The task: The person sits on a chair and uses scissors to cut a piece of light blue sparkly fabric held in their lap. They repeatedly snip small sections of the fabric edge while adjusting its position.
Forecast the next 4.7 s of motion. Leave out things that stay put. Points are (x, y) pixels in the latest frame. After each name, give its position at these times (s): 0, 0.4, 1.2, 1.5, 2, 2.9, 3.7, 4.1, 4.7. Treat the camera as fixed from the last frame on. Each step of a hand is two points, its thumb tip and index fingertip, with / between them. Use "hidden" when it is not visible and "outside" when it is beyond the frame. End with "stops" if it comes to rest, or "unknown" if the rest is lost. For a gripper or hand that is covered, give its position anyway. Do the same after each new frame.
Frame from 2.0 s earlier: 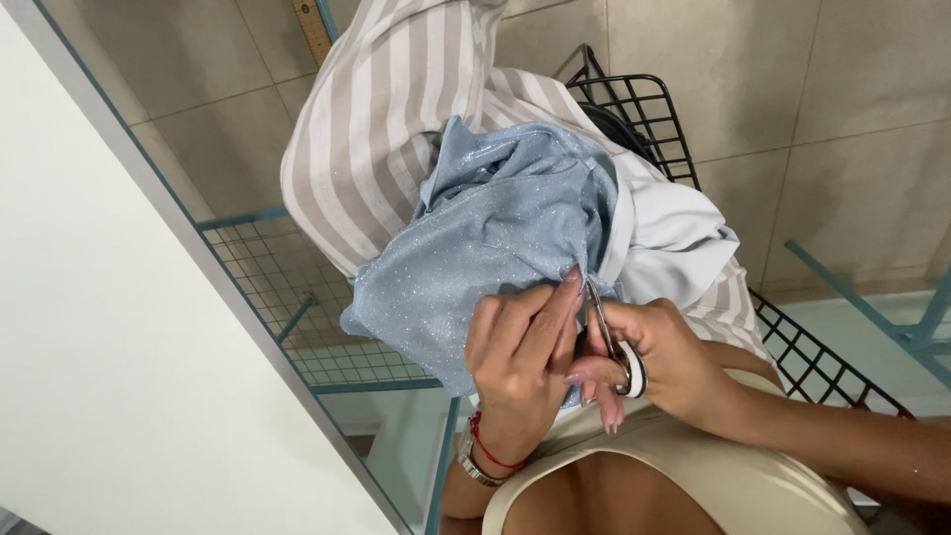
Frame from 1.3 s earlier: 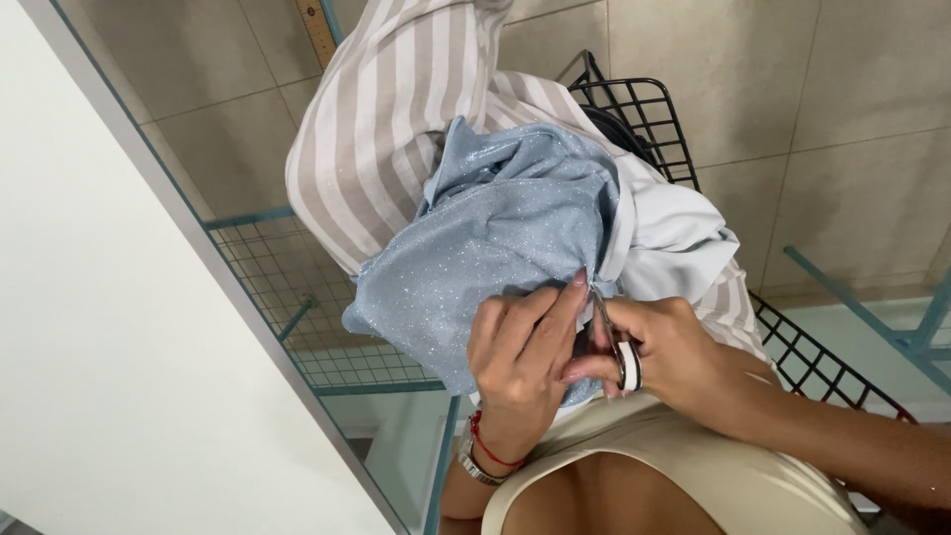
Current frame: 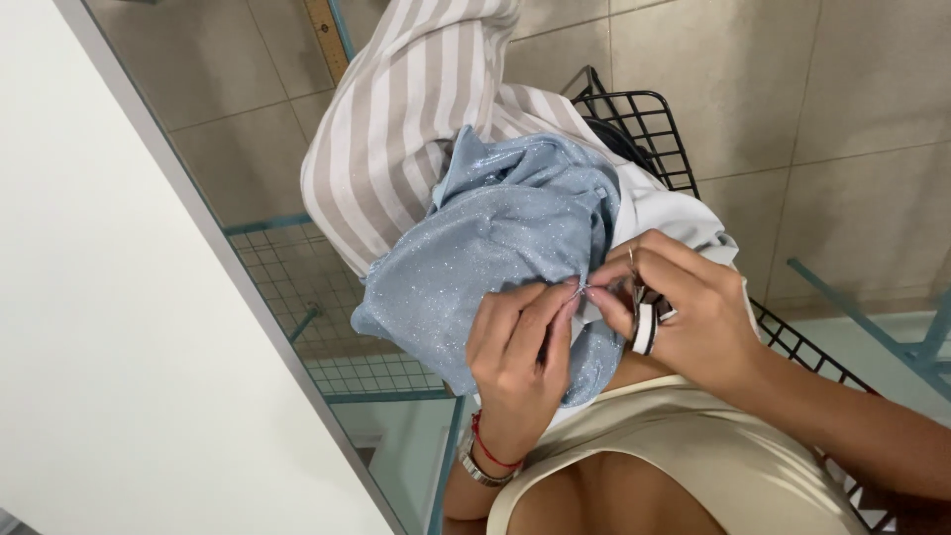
light blue sparkly fabric with white lining: (508, 253) (505, 262) (456, 299) (485, 329) (412, 323) (417, 323) (405, 335) stops
small metal scissors: (640, 302) (651, 280) (517, 284) (414, 338) (511, 379) (562, 357) (566, 354) (575, 348) (570, 355)
left hand: (569, 297)/(572, 284) (496, 295)/(500, 296) (506, 346)/(494, 329) (482, 337)/(483, 356) (458, 358)/(468, 355) (461, 363)/(476, 364) (467, 383)/(480, 370) (482, 416)/(481, 364) (454, 384)/(476, 371)
right hand: (595, 284)/(597, 283) (604, 262)/(610, 263) (440, 285)/(425, 250) (374, 354)/(326, 319) (473, 344)/(448, 349) (544, 400)/(579, 355) (542, 374)/(580, 356) (548, 364)/(590, 350) (539, 374)/(581, 356)

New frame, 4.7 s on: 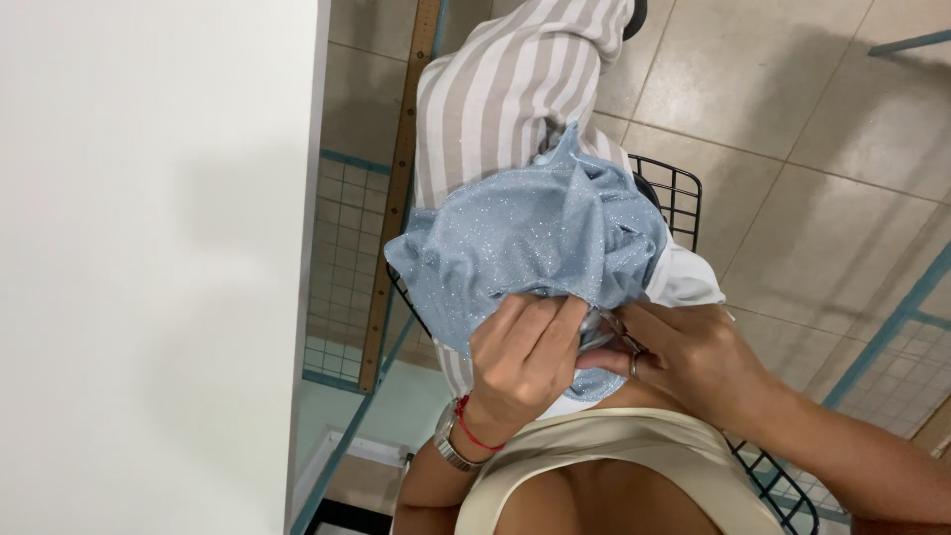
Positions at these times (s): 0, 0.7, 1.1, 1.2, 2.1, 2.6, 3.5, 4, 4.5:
small metal scissors: (624, 340) (622, 342) (624, 338) (624, 340) (664, 318) (664, 335) (611, 330) stops
left hand: (577, 305)/(589, 305) (593, 321)/(590, 308) (624, 331)/(585, 307) (624, 328)/(591, 308) (566, 292)/(582, 282) (562, 287)/(574, 287) (577, 293)/(588, 293) stops
right hand: (585, 350)/(633, 344) (591, 346)/(631, 345) (595, 345)/(635, 349) (596, 342)/(634, 345) (634, 268)/(625, 262) (627, 294)/(620, 285) (594, 319)/(610, 324) stops

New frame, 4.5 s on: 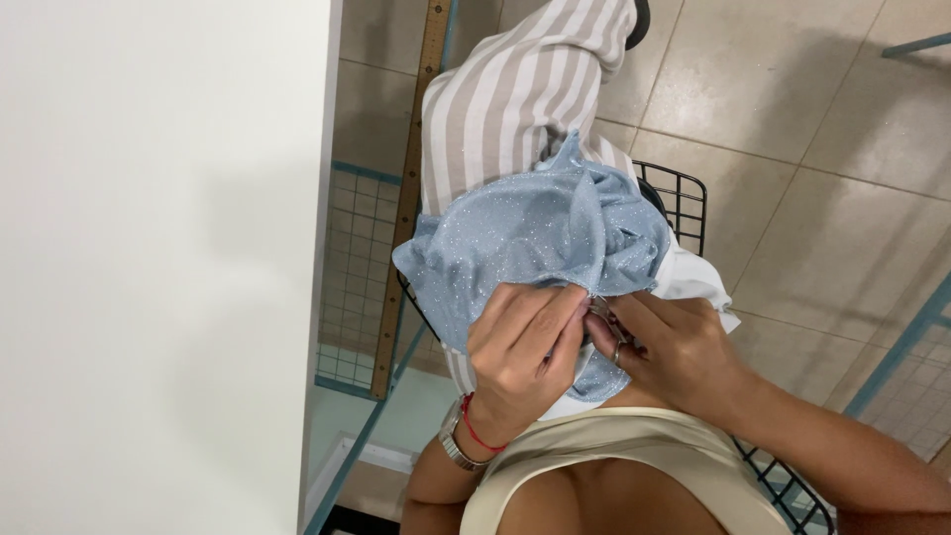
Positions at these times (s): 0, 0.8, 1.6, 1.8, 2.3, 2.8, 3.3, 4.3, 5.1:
small metal scissors: (615, 328) (617, 329) (622, 326) (625, 324) (644, 318) (649, 324) (623, 341) (616, 327) (648, 320)
left hand: (573, 293)/(587, 292) (573, 290)/(588, 292) (576, 294)/(588, 296) (577, 295)/(590, 294) (576, 289)/(580, 283) (583, 283)/(574, 267) (576, 281)/(584, 280) (586, 289)/(596, 288) (582, 291)/(595, 286)
right hand: (597, 319)/(610, 323) (598, 321)/(612, 327) (603, 315)/(624, 329) (609, 315)/(629, 326) (609, 281)/(601, 270) (621, 269)/(605, 279) (599, 322)/(606, 326) (601, 315)/(613, 323) (614, 283)/(612, 273)

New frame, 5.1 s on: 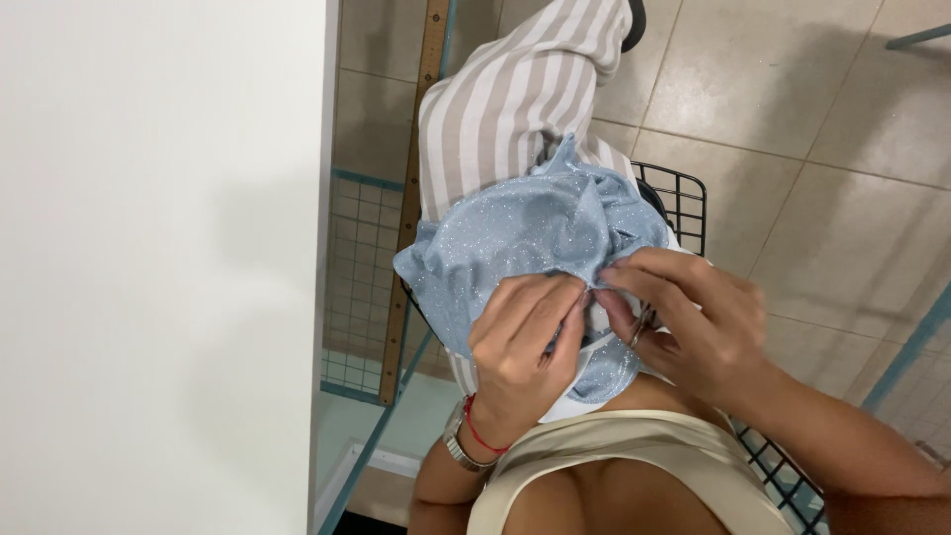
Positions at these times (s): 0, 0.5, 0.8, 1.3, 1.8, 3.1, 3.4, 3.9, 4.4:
small metal scissors: (643, 320) (654, 320) (669, 310) (613, 326) (614, 322) (616, 324) (618, 326) (658, 308) (653, 325)
left hand: (577, 291)/(590, 286) (582, 281)/(566, 269) (567, 279)/(570, 285) (571, 283)/(579, 285) (574, 286)/(585, 289) (575, 287)/(586, 292) (570, 285)/(581, 287) (569, 283)/(582, 275) (580, 283)/(571, 288)
right hand: (610, 283)/(606, 273) (617, 277)/(621, 275) (635, 261)/(635, 263) (587, 311)/(602, 316) (595, 308)/(606, 320) (601, 311)/(609, 320) (599, 317)/(601, 314) (615, 268)/(612, 257) (621, 282)/(609, 273)

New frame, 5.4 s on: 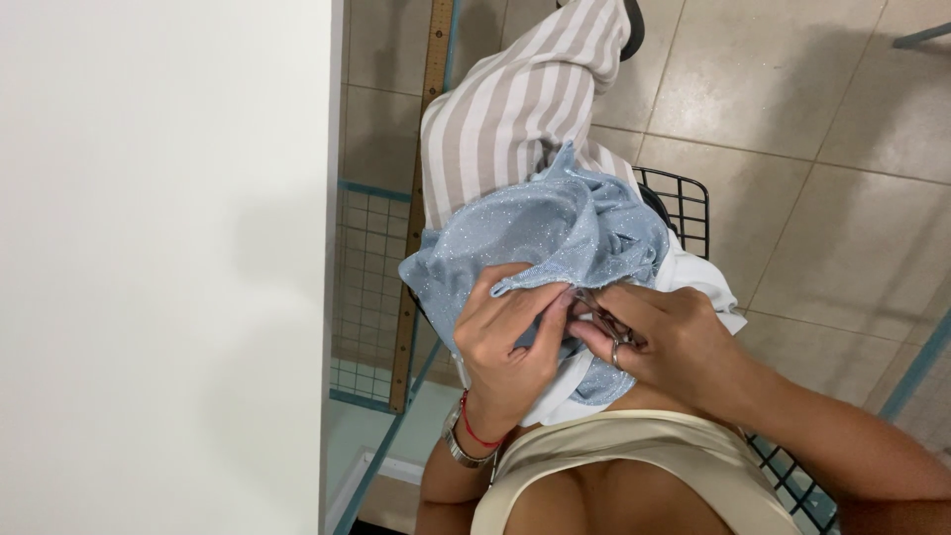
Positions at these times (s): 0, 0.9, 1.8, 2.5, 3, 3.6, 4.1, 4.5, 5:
small metal scissors: (612, 328) (612, 327) (612, 328) (614, 327) (615, 327) (618, 323) (635, 326) (645, 309) (672, 343)
right hand: (584, 321)/(599, 324) (584, 326)/(598, 328) (587, 326)/(605, 327) (589, 325)/(602, 324) (587, 323)/(604, 326) (595, 324)/(602, 325) (600, 283)/(582, 270) (609, 261)/(589, 262) (605, 357)/(621, 306)

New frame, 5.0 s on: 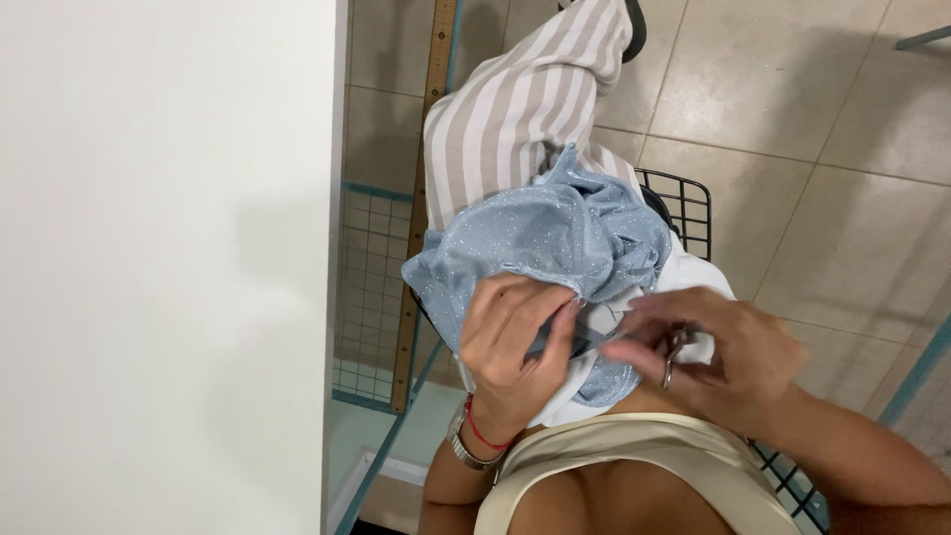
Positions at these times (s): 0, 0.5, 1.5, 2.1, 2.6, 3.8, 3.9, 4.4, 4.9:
small metal scissors: (676, 346) (622, 366) (623, 360) (622, 355) (636, 355) (682, 339) (639, 365) (609, 349) (614, 347)
left hand: (575, 298)/(570, 293) (578, 297)/(582, 302) (576, 299)/(580, 304) (581, 303)/(586, 301) (581, 302)/(588, 303) (575, 286)/(574, 289) (574, 288)/(575, 291) (577, 293)/(580, 292) (579, 297)/(585, 297)
right hand: (608, 359)/(625, 309) (581, 416)/(580, 350) (584, 396)/(582, 346) (582, 398)/(584, 350) (590, 388)/(595, 347) (612, 333)/(634, 294) (587, 395)/(593, 334) (573, 375)/(577, 330) (579, 376)/(582, 339)

